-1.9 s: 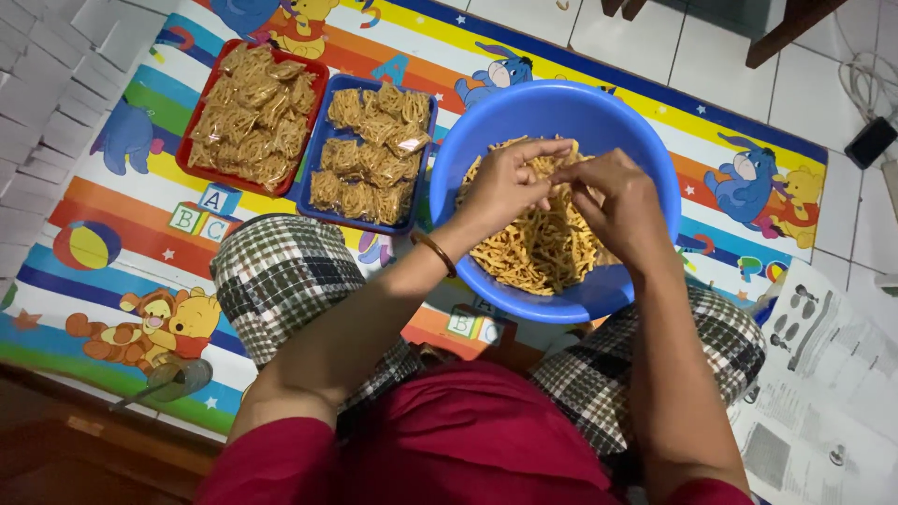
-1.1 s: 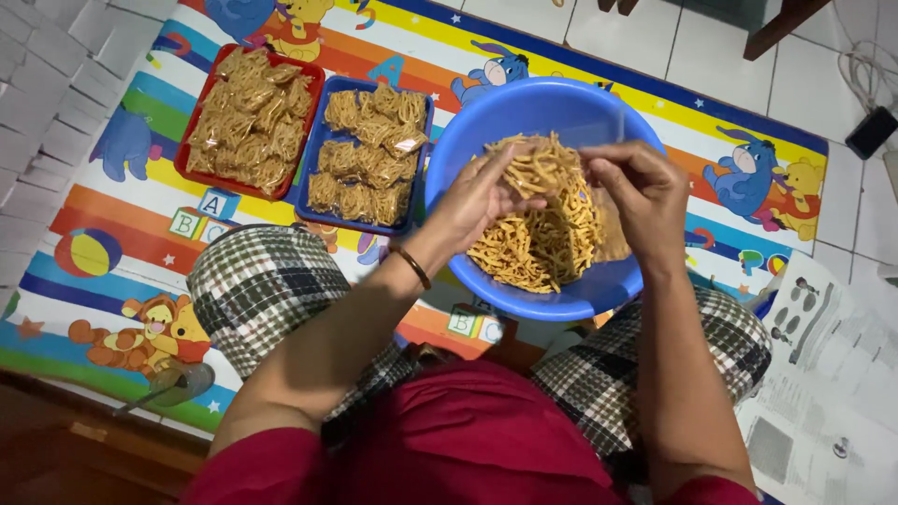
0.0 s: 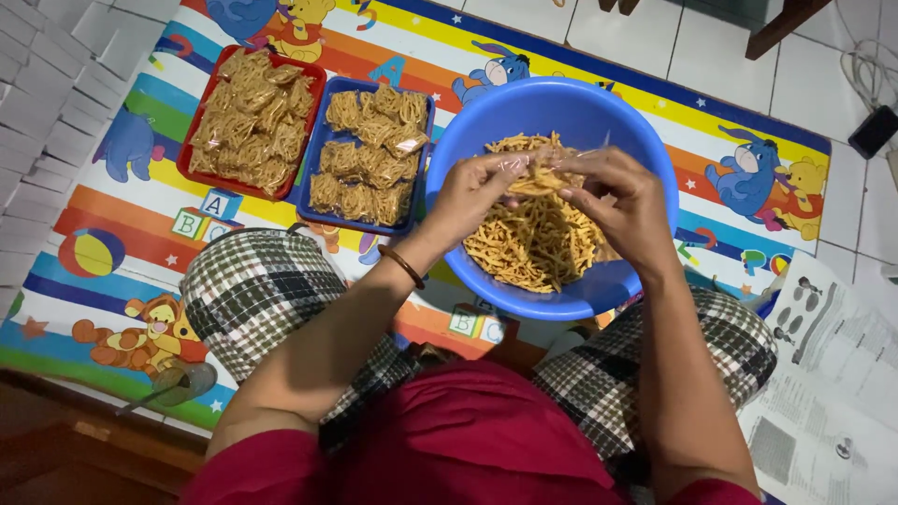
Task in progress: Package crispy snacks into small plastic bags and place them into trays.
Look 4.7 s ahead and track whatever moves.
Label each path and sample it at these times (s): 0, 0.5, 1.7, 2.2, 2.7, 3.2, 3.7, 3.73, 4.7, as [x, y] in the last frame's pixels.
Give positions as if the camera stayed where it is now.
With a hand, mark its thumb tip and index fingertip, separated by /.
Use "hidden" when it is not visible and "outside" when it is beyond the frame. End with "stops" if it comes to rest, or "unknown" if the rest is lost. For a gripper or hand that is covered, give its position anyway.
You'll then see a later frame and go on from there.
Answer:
small clear plastic bag of snack sticks: [540, 177] [530, 161] [522, 181] [523, 186] [541, 202] [541, 212] stops
pinch of crispy snack sticks: hidden hidden [592, 198] [611, 175] [597, 193] hidden hidden hidden hidden
left hand: [512, 168]/[530, 148] [504, 153]/[519, 137] [506, 214]/[503, 163] [501, 220]/[499, 177] [517, 237]/[518, 194] [525, 244]/[531, 203] [523, 239]/[529, 201] [522, 239]/[528, 201] [528, 243]/[535, 204]
right hand: [559, 190]/[560, 168] [601, 201]/[600, 191] [591, 218]/[593, 196] [611, 195]/[617, 169] [607, 212]/[610, 197] [581, 204]/[591, 176] [615, 178]/[616, 161] [616, 178]/[618, 161] [574, 199]/[577, 177]

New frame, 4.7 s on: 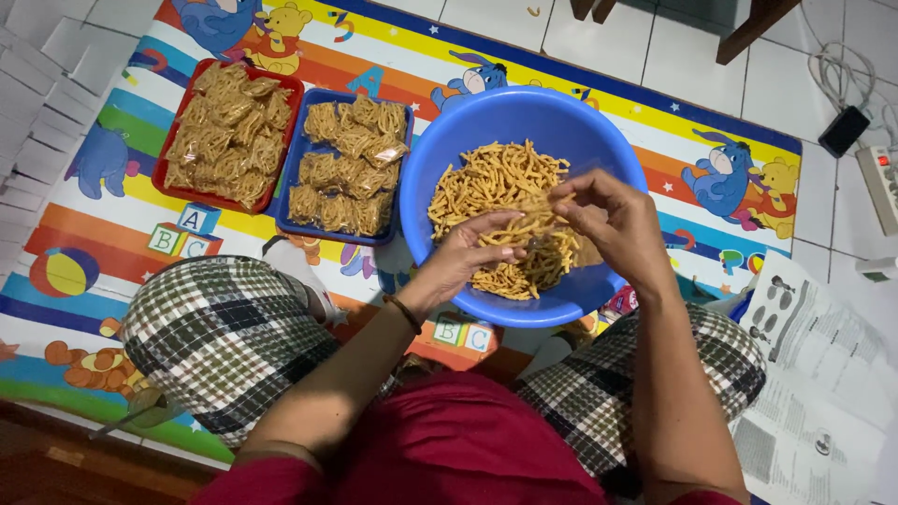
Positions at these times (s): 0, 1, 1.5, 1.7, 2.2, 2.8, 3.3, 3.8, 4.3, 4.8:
small clear plastic bag of snack sticks: [523, 226] [521, 211] [520, 215] [510, 224] [518, 222] [519, 215] [510, 214] [501, 206] [505, 206] [516, 208]
left hand: [511, 252]/[518, 212] [505, 240]/[509, 200] [510, 247]/[514, 207] [508, 246]/[514, 208] [511, 246]/[517, 207] [509, 246]/[510, 205] [501, 238]/[502, 197] [496, 227]/[493, 190] [499, 229]/[495, 191] [502, 237]/[502, 196]
right hand: [555, 209]/[558, 187] [561, 222]/[565, 199] [561, 210]/[564, 201] [541, 215]/[542, 203] [552, 212]/[561, 197] [561, 198]/[573, 190] [562, 197]/[563, 191] [535, 259]/[532, 237] [543, 238]/[532, 238] [624, 184]/[631, 169]

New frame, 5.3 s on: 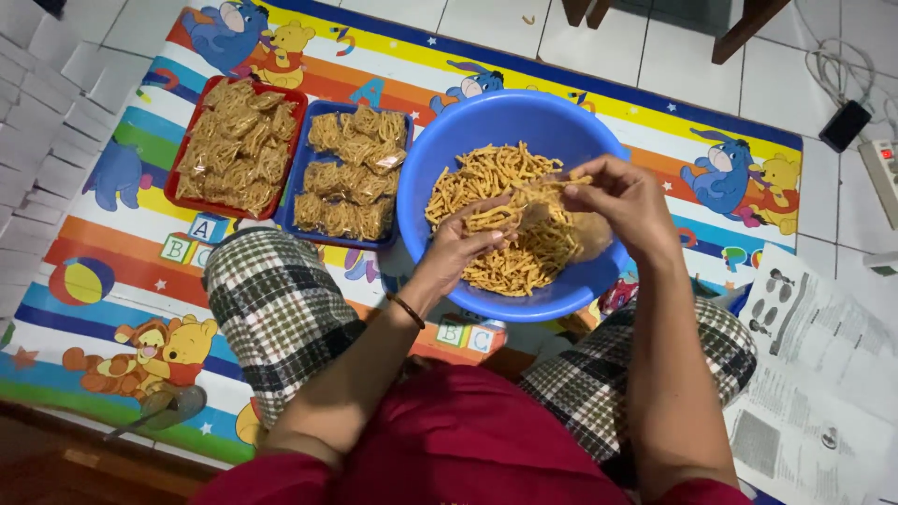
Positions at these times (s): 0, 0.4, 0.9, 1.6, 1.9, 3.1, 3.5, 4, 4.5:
small clear plastic bag of snack sticks: [511, 210] [503, 214] [504, 217] [499, 214] [495, 212] [494, 194] [496, 193] [498, 197] [503, 207]
pinch of crispy snack sticks: [567, 182] [541, 189] hidden hidden hidden hidden hidden hidden hidden
left hand: [500, 237]/[501, 199] [504, 234]/[501, 197] [503, 237]/[503, 203] [501, 236]/[499, 205] [498, 235]/[495, 205] [474, 215]/[473, 194] [489, 222]/[480, 188] [492, 223]/[483, 185] [498, 232]/[492, 190]
right hand: [565, 190]/[572, 172] [541, 197]/[541, 183] [541, 191]/[544, 178] [528, 195]/[533, 182] [532, 194]/[530, 183] [516, 233]/[522, 225] [541, 222]/[543, 212] [572, 204]/[567, 195] [549, 192]/[547, 182]

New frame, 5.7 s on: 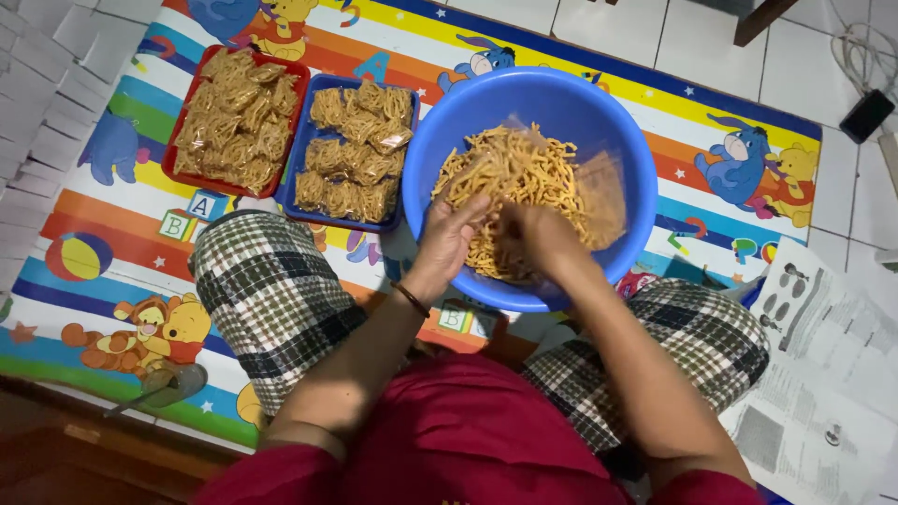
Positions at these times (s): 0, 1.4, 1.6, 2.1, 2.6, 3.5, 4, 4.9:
small clear plastic bag of snack sticks: [488, 171] [500, 202] [498, 175] [490, 173] [505, 184] [517, 197] [515, 203] [508, 195]
left hand: [485, 198]/[476, 168] [510, 222]/[505, 181] [490, 203]/[483, 167] [483, 194]/[470, 166] [500, 208]/[489, 173] [513, 219]/[508, 180] [517, 223]/[510, 182] [507, 221]/[504, 179]
right hand: [507, 246]/[506, 230] [524, 184]/[533, 159] [552, 161]/[554, 138] [501, 235]/[501, 207] [587, 187]/[591, 170] [571, 187]/[573, 175] [561, 185]/[568, 170] [546, 186]/[552, 173]

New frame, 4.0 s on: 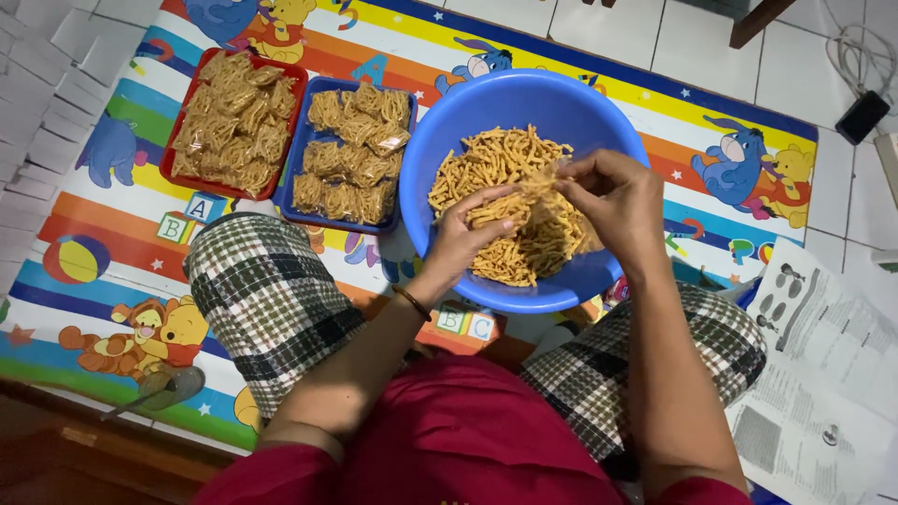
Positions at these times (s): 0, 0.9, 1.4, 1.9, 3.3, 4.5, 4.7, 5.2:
small clear plastic bag of snack sticks: [512, 205] [505, 196] [502, 204] [500, 209] [498, 204] [511, 183] [511, 190] [518, 190]
curved crispy snack stick: hidden hidden hidden hidden hidden [604, 124] [574, 141] hidden
left hand: [514, 224]/[507, 184] [505, 223]/[501, 181] [501, 222]/[502, 184] [499, 222]/[501, 194] [483, 202]/[486, 175] [493, 205]/[489, 176] [499, 210]/[495, 177] [501, 212]/[497, 183]
right hand: [558, 187]/[564, 171] [543, 187]/[548, 175] [535, 183]/[535, 166] [527, 189]/[538, 162] [531, 198]/[537, 133] [608, 152]/[613, 144] [591, 165]/[592, 156] [577, 175]/[581, 161]

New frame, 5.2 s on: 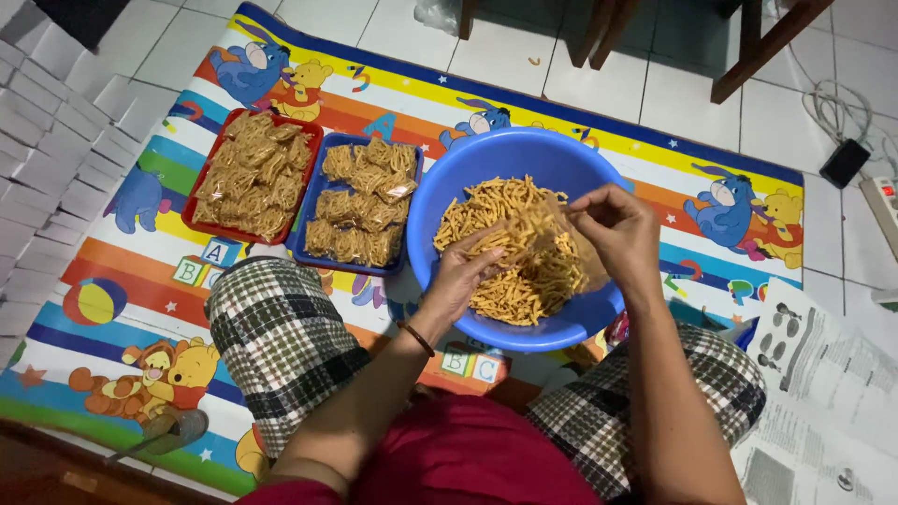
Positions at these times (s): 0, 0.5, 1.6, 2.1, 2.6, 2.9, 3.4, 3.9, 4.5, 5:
small clear plastic bag of snack sticks: [516, 233] [507, 250] [454, 213] [477, 212] [500, 226] [501, 240] [494, 242] [473, 218] [502, 232] [497, 244]
crispy snack stick: hidden hidden hidden hidden [567, 195] [529, 218] hidden hidden hidden hidden
left hand: [501, 254]/[498, 226] [506, 259]/[504, 235] [428, 212]/[434, 192] [459, 224]/[458, 195] [494, 251]/[484, 212] [501, 260]/[493, 221] [492, 244]/[494, 219] [445, 219]/[453, 208] [508, 261]/[494, 215] [509, 266]/[501, 224]
right hand: [570, 220]/[573, 208] [534, 236]/[545, 225] [536, 240]/[535, 234] [505, 264]/[509, 253] [580, 195]/[584, 184] [544, 218]/[552, 206] [523, 226]/[526, 233] [521, 271]/[525, 262] [568, 214]/[577, 204] [538, 232]/[525, 227]

